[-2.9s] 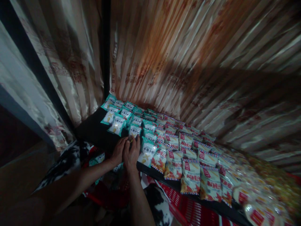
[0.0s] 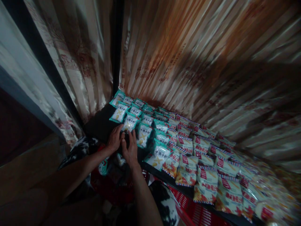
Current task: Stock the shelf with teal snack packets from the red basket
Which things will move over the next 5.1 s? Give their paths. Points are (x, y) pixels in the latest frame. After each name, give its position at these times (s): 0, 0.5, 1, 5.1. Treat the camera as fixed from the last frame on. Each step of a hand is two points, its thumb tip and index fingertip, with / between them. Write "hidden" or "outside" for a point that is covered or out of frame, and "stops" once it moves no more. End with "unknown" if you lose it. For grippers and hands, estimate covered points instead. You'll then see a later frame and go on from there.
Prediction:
left hand: (123, 133)/(124, 126) (123, 133)/(124, 126) (123, 133)/(124, 126) (109, 158)/(109, 155)

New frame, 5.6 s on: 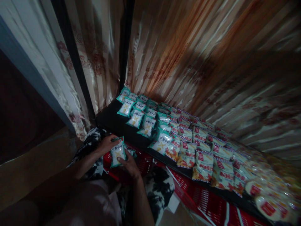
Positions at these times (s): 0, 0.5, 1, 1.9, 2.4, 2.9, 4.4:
teal snack packet: (118, 152) (119, 148) (120, 147) (124, 146) (119, 148) (113, 153) (109, 141)
left hand: (120, 140)/(119, 140) (120, 137)/(119, 135) (117, 135)/(115, 131) (115, 137)/(116, 136) (117, 139)/(116, 139) unknown
right hand: (118, 158)/(119, 149) (122, 155)/(123, 146) (122, 153)/(124, 145) (125, 152)/(126, 146) (118, 157)/(119, 148) (114, 164)/(111, 153) (114, 145)/(116, 138)

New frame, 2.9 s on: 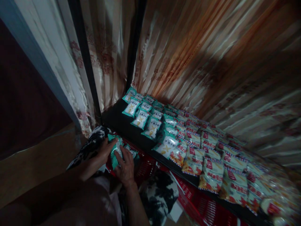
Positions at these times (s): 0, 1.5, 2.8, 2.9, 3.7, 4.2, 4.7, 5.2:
teal snack packet: (116, 153) (113, 140) (121, 133) (121, 132) (120, 129) (125, 131) (128, 131) (127, 134)
right hand: (117, 163)/(115, 152) (118, 144)/(120, 137) (127, 143)/(130, 136) (126, 143)/(129, 136) (113, 142)/(126, 134) (122, 140)/(127, 133) (127, 141)/(130, 134) (128, 144)/(129, 134)

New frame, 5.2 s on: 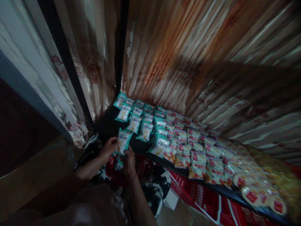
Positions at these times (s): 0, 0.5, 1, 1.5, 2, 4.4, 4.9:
teal snack packet: (123, 142) (126, 140) (123, 135) (115, 120) (112, 107) (117, 99) (117, 99)
left hand: (120, 142)/(118, 139) (125, 142)/(123, 138) (122, 138)/(121, 134) (113, 124)/(111, 120) (111, 111)/(109, 106) unknown
right hand: (125, 152)/(125, 142) (129, 151)/(128, 141) (125, 143)/(126, 138) (117, 129)/(121, 124) (113, 118)/(117, 111) (111, 107)/(111, 99) (111, 107)/(112, 100)

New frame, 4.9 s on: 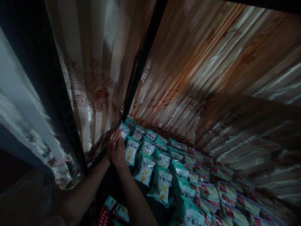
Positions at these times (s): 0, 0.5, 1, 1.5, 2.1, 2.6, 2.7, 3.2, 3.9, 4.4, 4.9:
teal snack packet: (131, 151) (131, 151) (131, 150) (130, 149) (132, 143) (132, 143) (132, 143) (131, 142) (132, 141) (130, 144) (130, 144)
right hand: (113, 140)/(115, 130) (117, 146)/(119, 136) (125, 160)/(127, 150) (128, 160)/(128, 152) (129, 156)/(131, 147) (128, 155)/(130, 147) (128, 155)/(131, 147) (127, 156)/(130, 146) (125, 161)/(129, 149) (123, 176)/(126, 161) (115, 222)/(118, 197)

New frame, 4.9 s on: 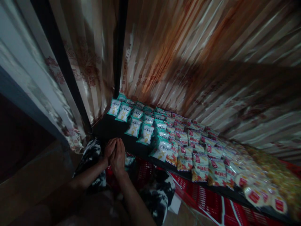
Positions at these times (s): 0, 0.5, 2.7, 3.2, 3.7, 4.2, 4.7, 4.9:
teal snack packet: hidden hidden (120, 162) (116, 165) (116, 161) (117, 155) (117, 151) (117, 150)
left hand: (115, 146)/(119, 141) (114, 156)/(118, 149) (116, 160)/(117, 158) (113, 159)/(114, 157) unknown
right hand: (116, 150)/(116, 140) (116, 164)/(116, 153) (123, 163)/(125, 158) unknown

